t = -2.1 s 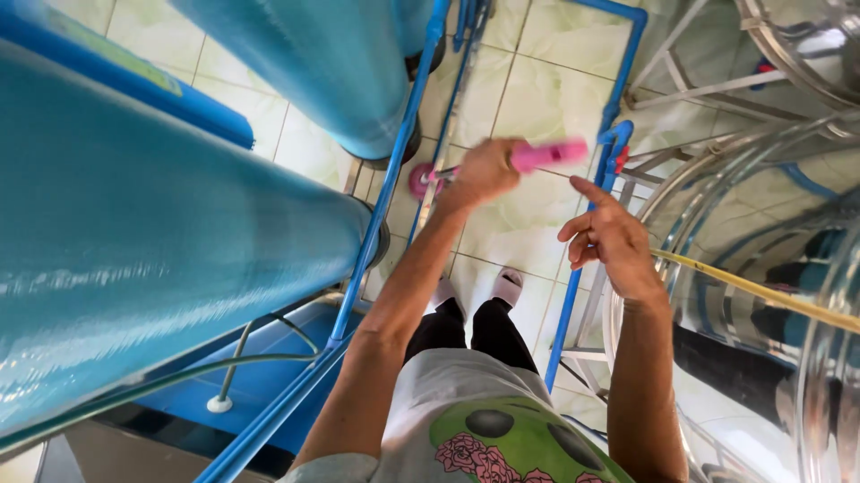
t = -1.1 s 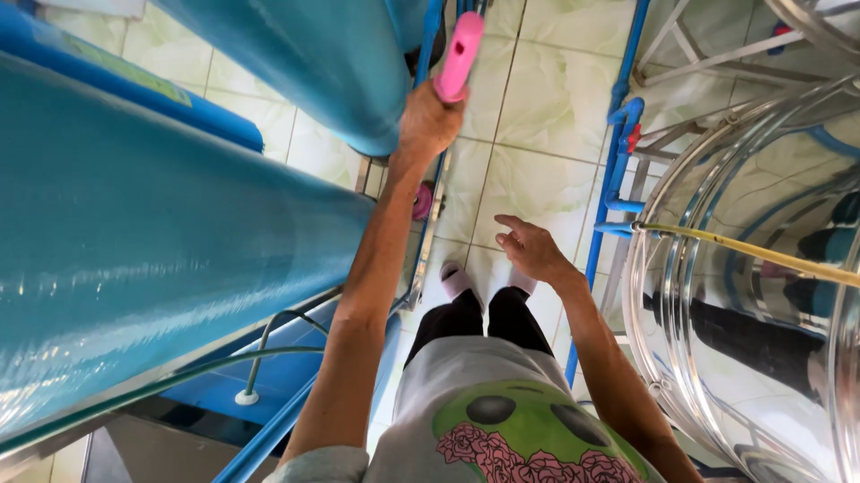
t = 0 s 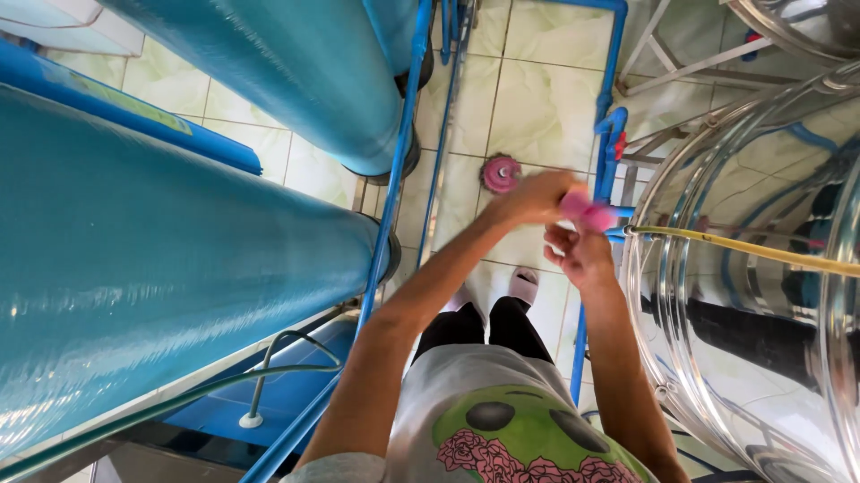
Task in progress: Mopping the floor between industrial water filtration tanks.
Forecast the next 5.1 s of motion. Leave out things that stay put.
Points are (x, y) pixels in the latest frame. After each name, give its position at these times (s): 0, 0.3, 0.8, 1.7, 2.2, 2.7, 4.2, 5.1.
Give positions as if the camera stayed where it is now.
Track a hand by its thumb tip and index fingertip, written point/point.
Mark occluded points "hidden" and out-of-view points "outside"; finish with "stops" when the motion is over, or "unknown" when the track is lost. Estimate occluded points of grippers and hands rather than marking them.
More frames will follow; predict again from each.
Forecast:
pink spin mop: (537, 190) (525, 227) (502, 215) (486, 147) (501, 329) (492, 261) (571, 321) (579, 401)
left hand: (573, 213)/(574, 205) (543, 283)/(543, 278) (519, 274)/(517, 269) (484, 264)/(475, 230) (534, 394)/(545, 375) (503, 303)/(507, 276) (544, 407)/(563, 391) outside/(574, 465)
right hand: (576, 216)/(560, 217) (561, 282)/(544, 283) (522, 274)/(517, 279) (508, 193)/(511, 195) (555, 424)/(550, 401) (524, 331)/(531, 320) (563, 409)/(560, 409) (565, 479)/(562, 481)

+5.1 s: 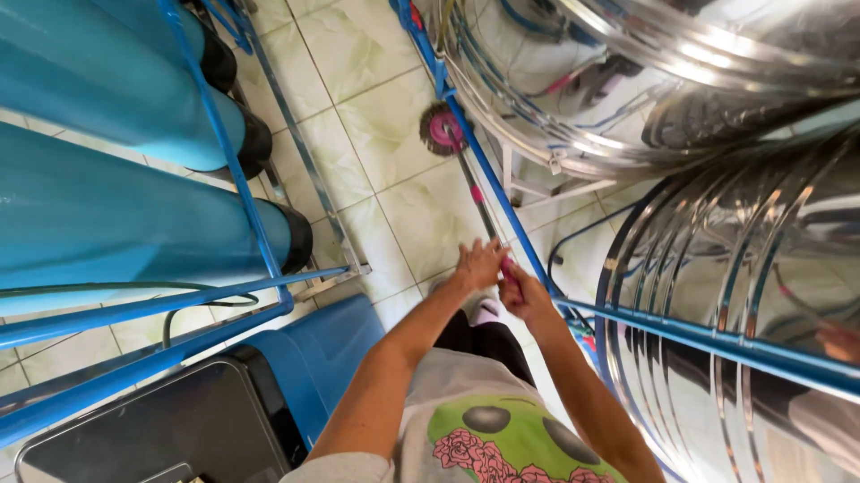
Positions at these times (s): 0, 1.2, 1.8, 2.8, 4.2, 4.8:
pink spin mop: (477, 195) (511, 357) (388, 245) (438, 254) (428, 300) (452, 354)
left hand: (501, 281)/(509, 248) (590, 471)/(576, 436) (445, 313)/(442, 283) (491, 263)/(489, 264) (496, 296)/(480, 302) (515, 363)/(512, 351)
right hand: (511, 265)/(509, 268) (599, 451)/(587, 435) (445, 296)/(442, 293) (527, 282)/(520, 274) (514, 340)/(505, 324) (540, 393)/(533, 371)

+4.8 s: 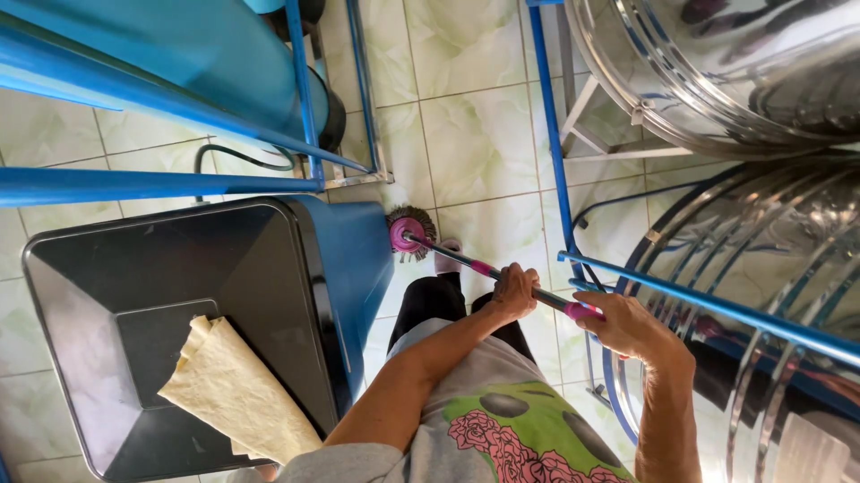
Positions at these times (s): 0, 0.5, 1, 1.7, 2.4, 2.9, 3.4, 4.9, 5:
pink spin mop: (481, 268) (576, 273) (559, 269) (570, 325) (498, 378) (451, 361) (484, 394) (453, 411) (454, 410)
left hand: (535, 296)/(536, 284) (597, 327)/(602, 310) (552, 341)/(562, 315) (557, 376)/(574, 349) (514, 438)/(512, 427) (463, 422)/(473, 396) (492, 427)/(500, 409) (386, 475)/(395, 451) (390, 469)/(397, 447)
right hand: (577, 321)/(572, 301) (628, 379)/(623, 371) (564, 361)/(563, 348) (572, 389)/(569, 397) outside/(514, 449) (471, 442)/(468, 428) (490, 472)/(491, 462) (418, 410)/(418, 411) (420, 412)/(420, 410)

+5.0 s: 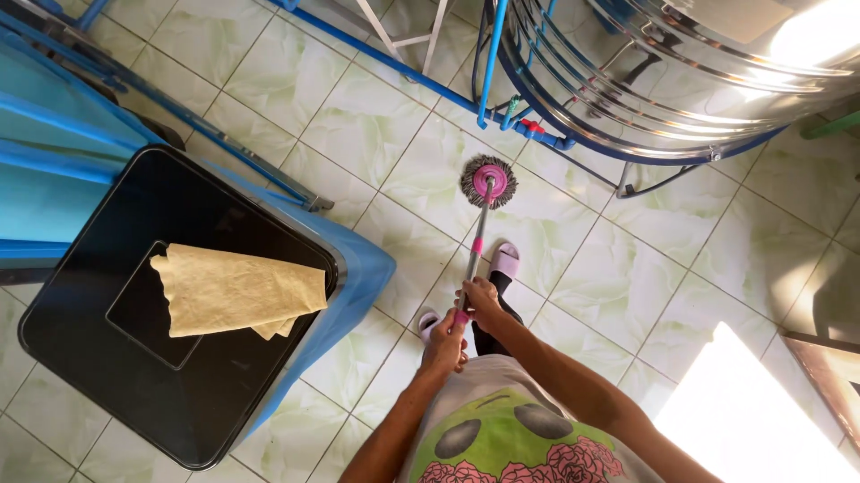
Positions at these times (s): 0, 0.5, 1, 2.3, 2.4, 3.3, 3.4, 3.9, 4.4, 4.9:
pink spin mop: (477, 246) (501, 197) (506, 216) (486, 234) (479, 224) (533, 211) (531, 209) (463, 184) (502, 228) (452, 182)
left hand: (462, 320)/(459, 308) (486, 266)/(487, 260) (479, 275)/(486, 267) (435, 290)/(438, 279) (431, 284)/(430, 272) (514, 295)/(502, 254) (509, 285)/(501, 251) (459, 267)/(447, 237) (485, 310)/(473, 273) (433, 254)/(425, 231)
right hand: (466, 283)/(467, 284) (481, 252)/(476, 258) (473, 268)/(471, 276) (440, 274)/(438, 280) (437, 265)/(434, 273) (506, 249)/(505, 254) (500, 246)/(499, 250) (443, 232)/(446, 235) (478, 266)/(482, 270) (426, 227)/(432, 227)

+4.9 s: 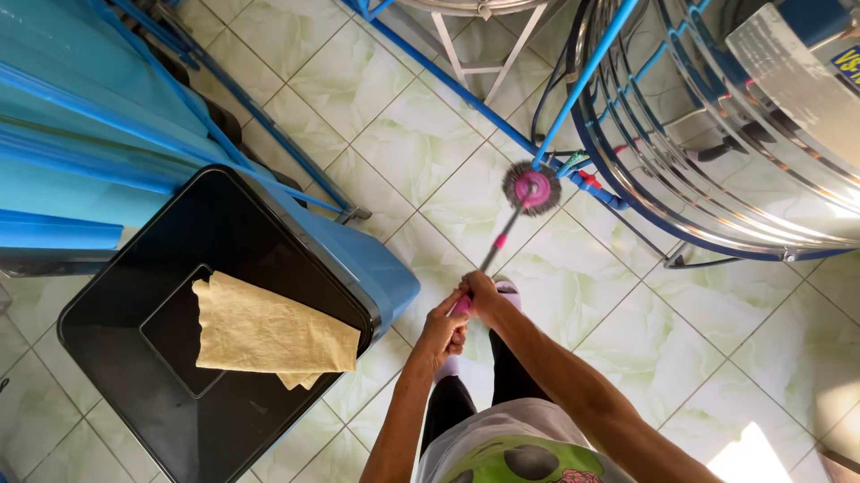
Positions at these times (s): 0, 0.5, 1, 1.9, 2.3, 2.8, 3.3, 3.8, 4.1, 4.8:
pink spin mop: (500, 241) (480, 233) (520, 331) (630, 423) (686, 454) (747, 460) (821, 434) outside outside outside
left hand: (468, 320)/(464, 291) (495, 318)/(477, 292) (524, 450)/(507, 398) outside/(595, 469) outside (751, 468)/(753, 479) (775, 403)/(793, 418) outside outside outside
right hand: (462, 276)/(469, 278) (466, 276)/(473, 281) (508, 361)/(505, 369) (594, 436)/(584, 441) outside outside outside outside outside outside

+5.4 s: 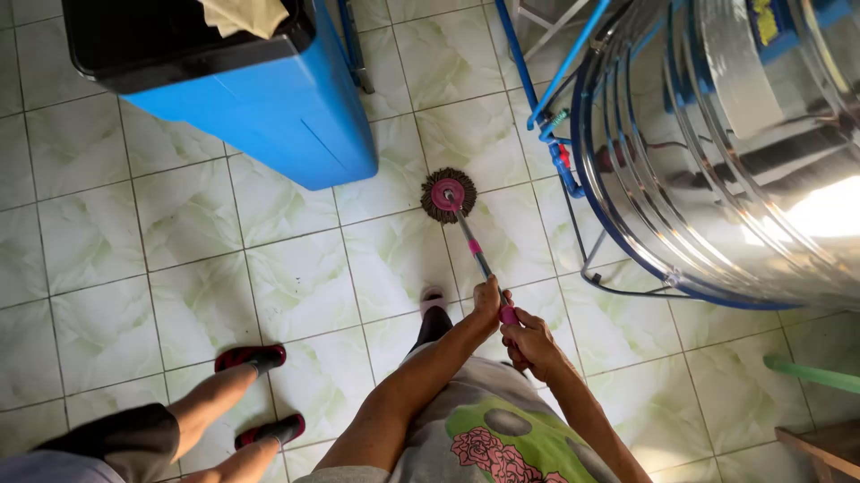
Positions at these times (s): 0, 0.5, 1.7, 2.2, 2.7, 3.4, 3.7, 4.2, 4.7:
pink spin mop: (474, 247) (448, 141) (420, 84) (403, 17) outside outside outside outside outside
left hand: (493, 274)/(499, 285) (471, 173)/(477, 183) (481, 133)/(490, 147) (441, 59)/(444, 74) outside outside outside outside outside
right hand: (504, 328)/(504, 324) (478, 198)/(477, 190) (470, 129)/(466, 123) (441, 69)/(437, 59) outside outside outside outside outside

